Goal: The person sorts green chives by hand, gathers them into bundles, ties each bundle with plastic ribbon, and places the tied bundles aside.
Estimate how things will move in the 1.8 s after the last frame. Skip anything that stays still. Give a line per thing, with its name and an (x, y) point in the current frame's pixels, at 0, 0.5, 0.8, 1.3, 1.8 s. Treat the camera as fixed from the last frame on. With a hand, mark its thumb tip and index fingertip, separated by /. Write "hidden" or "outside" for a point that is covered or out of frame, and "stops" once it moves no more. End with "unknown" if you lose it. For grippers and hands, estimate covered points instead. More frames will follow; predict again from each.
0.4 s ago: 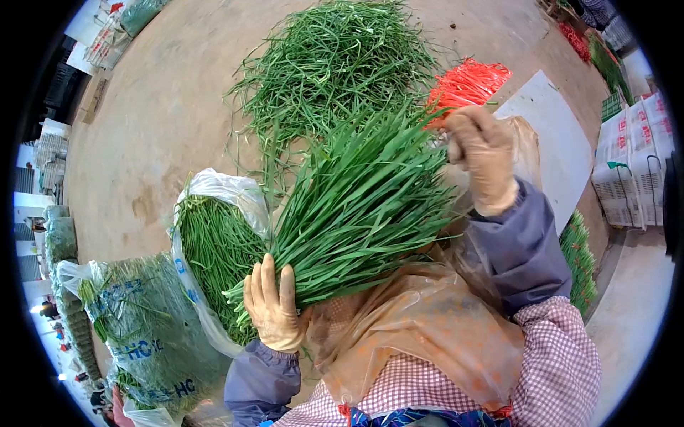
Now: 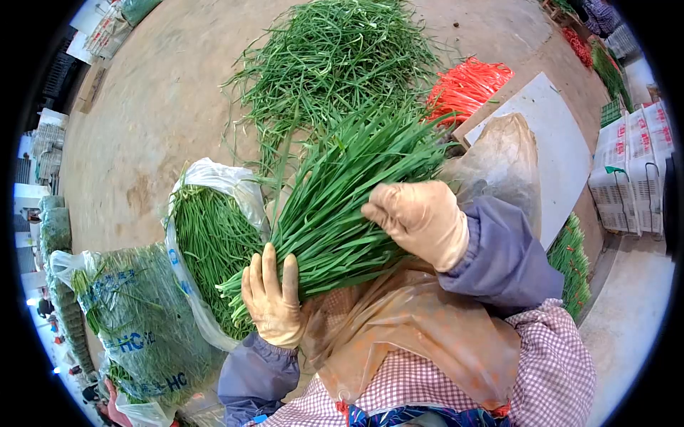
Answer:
bunch of green chives: (342, 219) (338, 215) (338, 219) (367, 242) (350, 262)
left hand: (307, 295)/(287, 254) (310, 296)/(286, 244) (301, 315)/(256, 239) (312, 311)/(321, 281) (320, 322)/(330, 292)
right hand: (368, 216)/(380, 204) (386, 228)/(383, 201) (391, 240)/(370, 217) (493, 126)/(494, 111) (359, 201)/(359, 180)

